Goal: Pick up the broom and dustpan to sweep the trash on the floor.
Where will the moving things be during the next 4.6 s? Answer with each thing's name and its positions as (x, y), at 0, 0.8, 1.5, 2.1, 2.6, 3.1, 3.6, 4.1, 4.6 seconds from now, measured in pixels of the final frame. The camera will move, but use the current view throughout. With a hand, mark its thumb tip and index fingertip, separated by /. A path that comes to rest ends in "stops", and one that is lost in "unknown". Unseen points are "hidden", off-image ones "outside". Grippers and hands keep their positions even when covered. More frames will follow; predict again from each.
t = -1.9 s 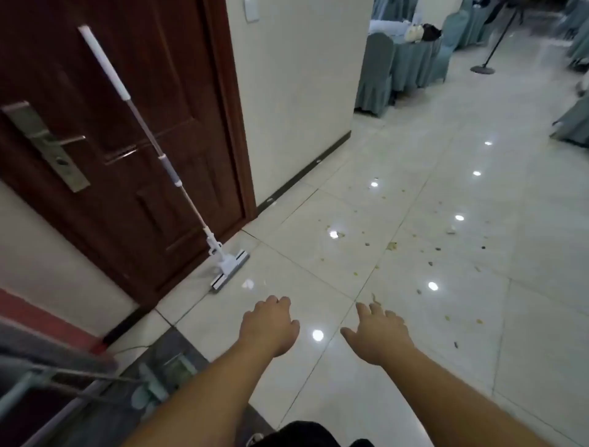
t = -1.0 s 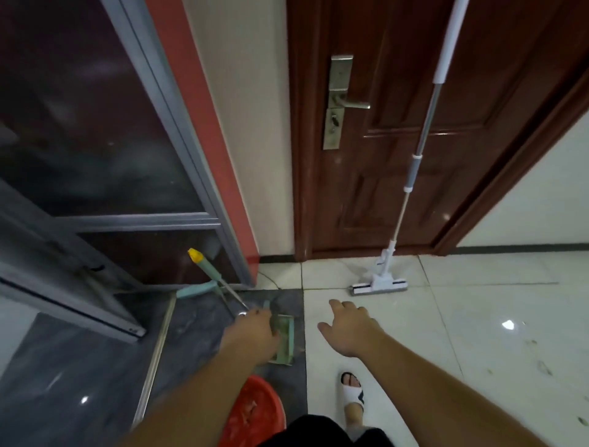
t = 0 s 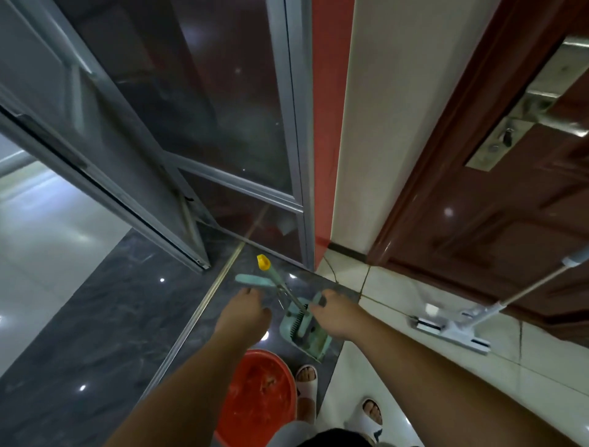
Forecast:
green broom with yellow handle tip: (290, 295) (291, 304) (299, 328) (369, 350) (443, 438) outside outside outside outside
green long-handled dustpan: (306, 333) (302, 309) (304, 325) (304, 330) (349, 353) outside outside outside outside
left hand: (264, 309)/(260, 293) (262, 306)/(268, 300) (284, 332)/(279, 326) (288, 329)/(279, 327) (365, 376)/(350, 370) outside outside outside outside
right hand: (311, 303)/(323, 291) (264, 290)/(266, 309) (290, 326)/(289, 327) (373, 376)/(376, 382) outside outside outside outside outside

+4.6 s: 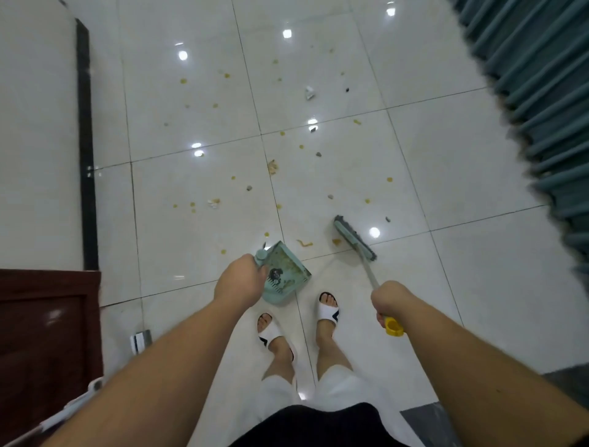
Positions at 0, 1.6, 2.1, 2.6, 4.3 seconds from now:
green broom with yellow handle tip: (370, 272) (414, 241) (397, 181) (382, 212) (474, 248)
green long-handled dustpan: (283, 274) (341, 228) (337, 180) (330, 179) (432, 200)
left hand: (263, 263)/(254, 273) (308, 204)/(299, 217) (314, 165)/(311, 172) (319, 159)/(312, 166) (415, 179)/(404, 187)
right hand: (380, 299)/(373, 303) (442, 270)/(441, 278) (409, 206)/(407, 211) (414, 236)/(412, 247) (511, 282)/(502, 290)

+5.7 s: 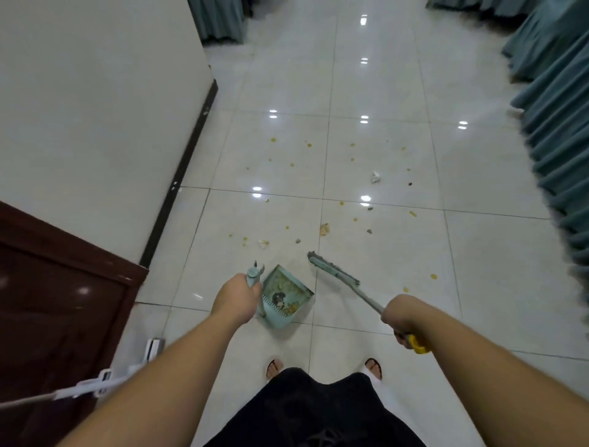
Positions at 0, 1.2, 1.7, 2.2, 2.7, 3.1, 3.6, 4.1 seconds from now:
green broom with yellow handle tip: (366, 299) (287, 204) (275, 228) (295, 216) (305, 213) (301, 233) (323, 226) (356, 191)
green long-handled dustpan: (284, 297) (244, 230) (235, 225) (238, 221) (261, 213) (260, 214) (266, 214) (305, 196)
left hand: (257, 280)/(251, 290) (216, 212)/(211, 223) (217, 207)/(213, 215) (225, 206)/(220, 215) (252, 196)/(245, 203) (248, 200)/(241, 206) (254, 201)/(249, 208) (291, 178)/(285, 185)
right hand: (399, 321)/(397, 331) (307, 219)/(308, 222) (299, 237)/(300, 238) (319, 231)/(320, 235) (316, 232)/(314, 236) (326, 244)/(327, 250) (346, 244)/(346, 251) (369, 215)/(369, 217)

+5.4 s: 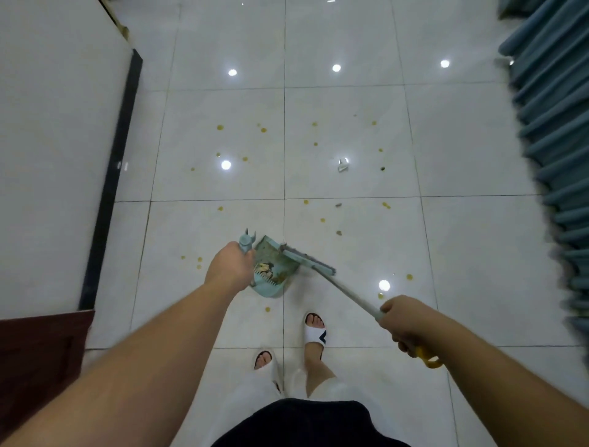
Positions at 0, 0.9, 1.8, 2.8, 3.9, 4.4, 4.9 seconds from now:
green broom with yellow handle tip: (352, 296) (440, 341) (474, 263) (431, 264) (430, 230) (455, 262) (500, 269)
green long-handled dustpan: (273, 268) (338, 318) (405, 269) (369, 239) (376, 232) (378, 242) (408, 253)
tan food scrap: (266, 270) (302, 278) (330, 269) hidden hidden hidden (330, 261)
left hand: (249, 247)/(241, 257) (316, 286)/(306, 294) (374, 246)/(368, 258) (356, 222)/(348, 232) (361, 214)/(352, 223) (364, 224)/(354, 234) (394, 232)/(382, 242)
right hand: (387, 321)/(386, 324) (465, 385)/(462, 390) (504, 297)/(502, 303) (479, 282)/(472, 284) (466, 250)/(467, 254) (512, 281)/(498, 276) (548, 301)/(536, 305)

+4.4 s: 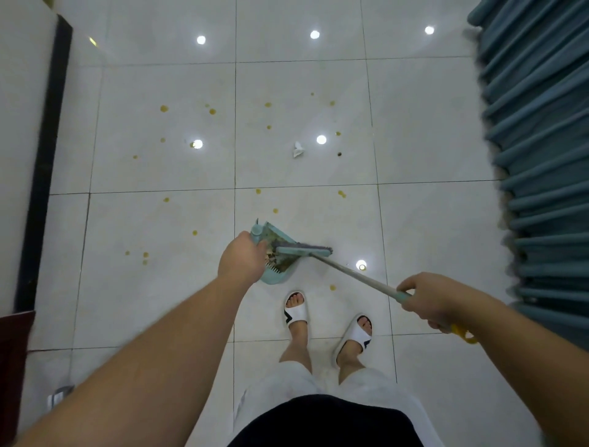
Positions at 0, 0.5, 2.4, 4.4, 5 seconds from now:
green broom with yellow handle tip: (359, 277) (400, 286) outside (461, 67) (490, 96)
green long-handled dustpan: (278, 256) (305, 271) outside (456, 130) (458, 130)
tan food scrap: hidden (295, 271) outside (456, 137) hidden
left hand: (261, 238)/(252, 248) (288, 248)/(278, 259) outside/(567, 105) (444, 139)/(448, 150) (439, 136)/(442, 148)
right hand: (408, 301)/(400, 292) (440, 323)/(431, 326) outside (492, 66)/(486, 73) (523, 68)/(518, 71)

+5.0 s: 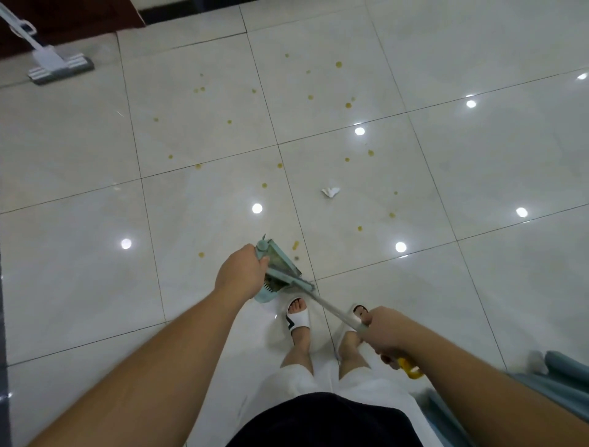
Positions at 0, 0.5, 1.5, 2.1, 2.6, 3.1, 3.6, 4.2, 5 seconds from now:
green broom with yellow handle tip: (331, 308) (353, 290) (367, 276) (423, 178) (451, 151) (428, 177) (442, 171) (444, 147) (332, 294)
green long-handled dustpan: (279, 275) (278, 279) (268, 277) (326, 191) (373, 157) (374, 164) (378, 168) (363, 176) (201, 408)
crumpled white paper: (330, 192) (330, 192) (330, 192) (330, 192) (330, 192) (380, 149) (376, 156) (358, 161) (188, 399)
tan food scrap: hidden hidden (258, 277) (318, 195) (365, 160) (368, 166) (372, 171) (358, 181) (199, 420)
left hand: (263, 253)/(254, 261) (265, 260)/(257, 268) (243, 255)/(237, 266) (293, 176)/(285, 188) (343, 144)/(334, 154) (350, 152)/(343, 160) (350, 158)/(344, 167) (312, 178)/(306, 195) (147, 435)/(158, 444)
right hand: (365, 336)/(366, 335) (376, 332)/(375, 331) (399, 300)/(399, 311) (455, 207)/(452, 217) (474, 175)/(477, 179) (453, 201)/(457, 203) (486, 186)/(480, 190) (480, 167)/(481, 174) (367, 304)/(369, 312)

